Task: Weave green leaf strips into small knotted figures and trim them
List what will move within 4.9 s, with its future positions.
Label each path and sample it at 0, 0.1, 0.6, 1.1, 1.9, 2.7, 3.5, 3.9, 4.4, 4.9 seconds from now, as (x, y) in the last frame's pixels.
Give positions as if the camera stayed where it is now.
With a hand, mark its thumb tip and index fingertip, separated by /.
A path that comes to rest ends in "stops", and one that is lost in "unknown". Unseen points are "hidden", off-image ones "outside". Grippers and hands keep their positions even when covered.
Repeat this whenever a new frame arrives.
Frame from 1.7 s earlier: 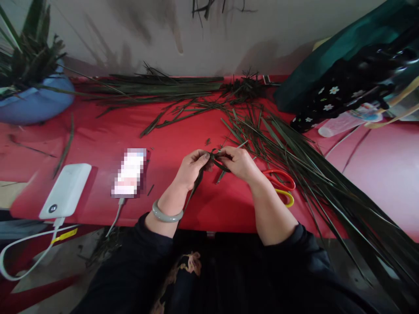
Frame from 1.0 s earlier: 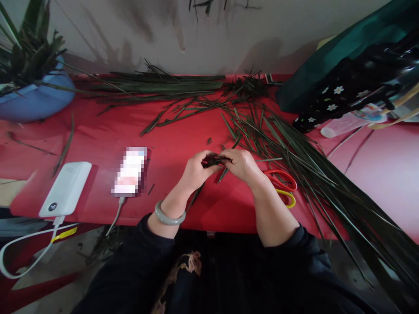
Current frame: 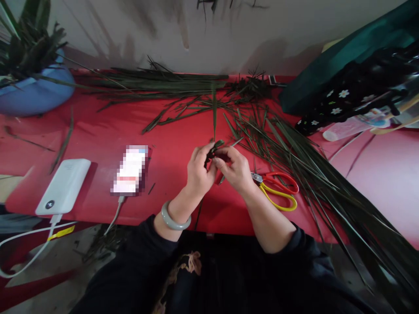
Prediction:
knotted green leaf figure: (215, 152) (220, 150) (220, 157) (216, 157) (217, 147) (210, 185) (220, 212) (229, 225) (226, 219) (225, 233)
left hand: (215, 158)/(213, 144) (220, 162)/(221, 145) (215, 152)/(216, 151) (213, 151)/(210, 152) (216, 145)/(210, 151) (208, 197)/(205, 175) (218, 244)/(214, 210) (231, 253)/(230, 221) (230, 242)/(232, 216) (232, 255)/(229, 231)
right hand: (215, 157)/(215, 154) (216, 156)/(219, 153) (223, 151)/(225, 149) (215, 155)/(215, 152) (222, 153)/(221, 145) (233, 190)/(225, 178) (228, 221)/(223, 211) (229, 228)/(229, 218) (228, 221)/(230, 215) (240, 241)/(241, 230)

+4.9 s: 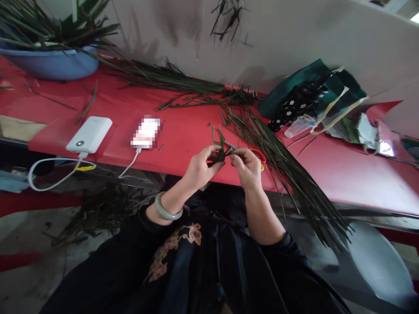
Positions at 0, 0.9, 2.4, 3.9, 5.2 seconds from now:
knotted green leaf figure: (221, 154) (224, 152) (215, 149) (212, 158) (223, 158)
left hand: (225, 164)/(224, 150) (225, 161)/(223, 154) (218, 151)/(217, 149) (220, 155)/(215, 152) (227, 161)/(223, 154)
right hand: (230, 154)/(230, 155) (230, 149)/(223, 155) (231, 148)/(227, 151) (217, 167)/(218, 174) (232, 151)/(228, 154)

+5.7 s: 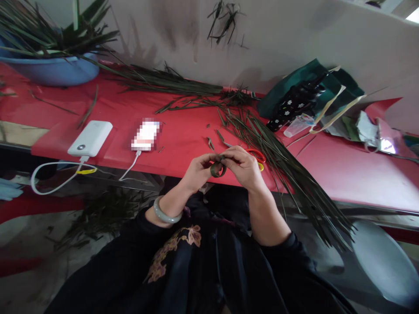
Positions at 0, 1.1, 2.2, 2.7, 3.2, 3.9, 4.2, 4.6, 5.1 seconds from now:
knotted green leaf figure: (217, 163) (216, 156) (213, 159) (213, 161) (209, 159) (208, 160) (211, 156) (212, 158) (209, 156)
left hand: (224, 166)/(221, 162) (218, 157)/(214, 156) (219, 158)/(216, 157) (221, 159)/(215, 158) (215, 156)/(211, 157) (214, 157)/(208, 157) (214, 156)/(210, 158) (212, 156)/(209, 155) (211, 155)/(207, 153)
right hand: (222, 159)/(218, 158) (222, 149)/(221, 153) (223, 157)/(218, 159) (220, 165)/(211, 162) (213, 166)/(208, 162) (214, 166)/(212, 163) (220, 159)/(214, 153) (210, 161)/(211, 161) (211, 158)/(214, 163)

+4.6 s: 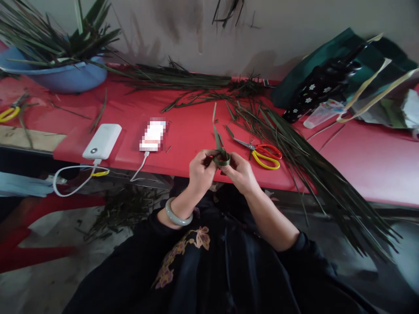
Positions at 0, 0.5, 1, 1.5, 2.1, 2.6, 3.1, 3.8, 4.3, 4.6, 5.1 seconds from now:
knotted green leaf figure: (221, 158) (218, 155) (214, 156) (222, 154) (232, 166) (225, 161) (226, 161) (230, 162) (228, 161) (228, 158) (226, 161)
left hand: (221, 156)/(217, 154) (220, 154)/(215, 152) (218, 154)/(213, 153) (221, 156)/(218, 154) (231, 169)/(231, 168) (226, 161)/(222, 158) (229, 161)/(223, 158) (232, 166)/(226, 160) (230, 162)/(226, 157) (228, 160)/(228, 157) (229, 163)/(229, 157)
right hand: (219, 162)/(220, 160) (220, 159)/(224, 163) (222, 162)/(221, 167) (228, 165)/(225, 154) (227, 152)/(225, 149) (234, 159)/(230, 157) (237, 157)/(232, 154) (237, 156)/(236, 157) (235, 160)/(233, 159) (236, 157)/(233, 153) (235, 159)/(228, 160)

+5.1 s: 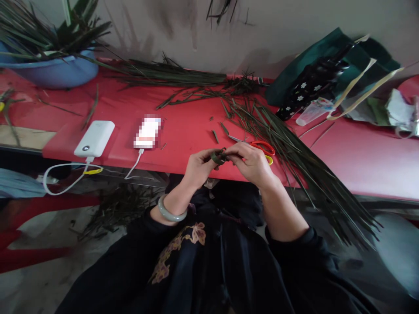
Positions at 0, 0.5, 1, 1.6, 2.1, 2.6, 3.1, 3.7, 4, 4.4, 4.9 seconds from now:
knotted green leaf figure: (220, 157) (215, 157) (215, 154) (209, 152) (212, 153) (200, 149) (210, 153) stops
left hand: (223, 159)/(223, 153) (218, 157)/(221, 151) (216, 150)/(217, 147) (206, 146)/(205, 145) (214, 156)/(212, 144) (204, 148)/(197, 144) (214, 155)/(213, 152) (217, 157)/(215, 153) (214, 155)/(212, 151) (214, 156)/(210, 148) (211, 153)/(210, 148)
right hand: (229, 155)/(222, 155) (219, 164)/(216, 160) (219, 161)/(215, 158) (219, 159)/(218, 163) (220, 169)/(219, 172) (217, 182)/(215, 186) (214, 166)/(215, 167) (217, 164)/(216, 166) (219, 167)/(215, 166) (224, 162)/(220, 159) (215, 167)/(214, 164)

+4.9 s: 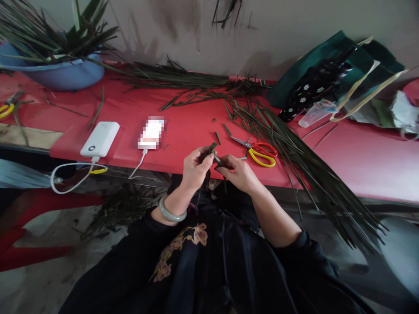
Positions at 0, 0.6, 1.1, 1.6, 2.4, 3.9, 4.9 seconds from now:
knotted green leaf figure: (213, 156) (211, 155) (208, 153) (196, 143) (190, 139) (199, 142) (199, 142)
left hand: (214, 154)/(213, 149) (214, 156)/(213, 150) (210, 150)/(208, 144) (195, 137)/(191, 132) (189, 132)/(188, 131) (171, 147)/(171, 148) (140, 166)/(138, 170)
right hand: (218, 168)/(217, 165) (216, 167)/(218, 171) (212, 156)/(210, 157) (202, 147)/(201, 148) (195, 141)/(193, 142) (211, 139)/(211, 137) (142, 156)/(132, 158)

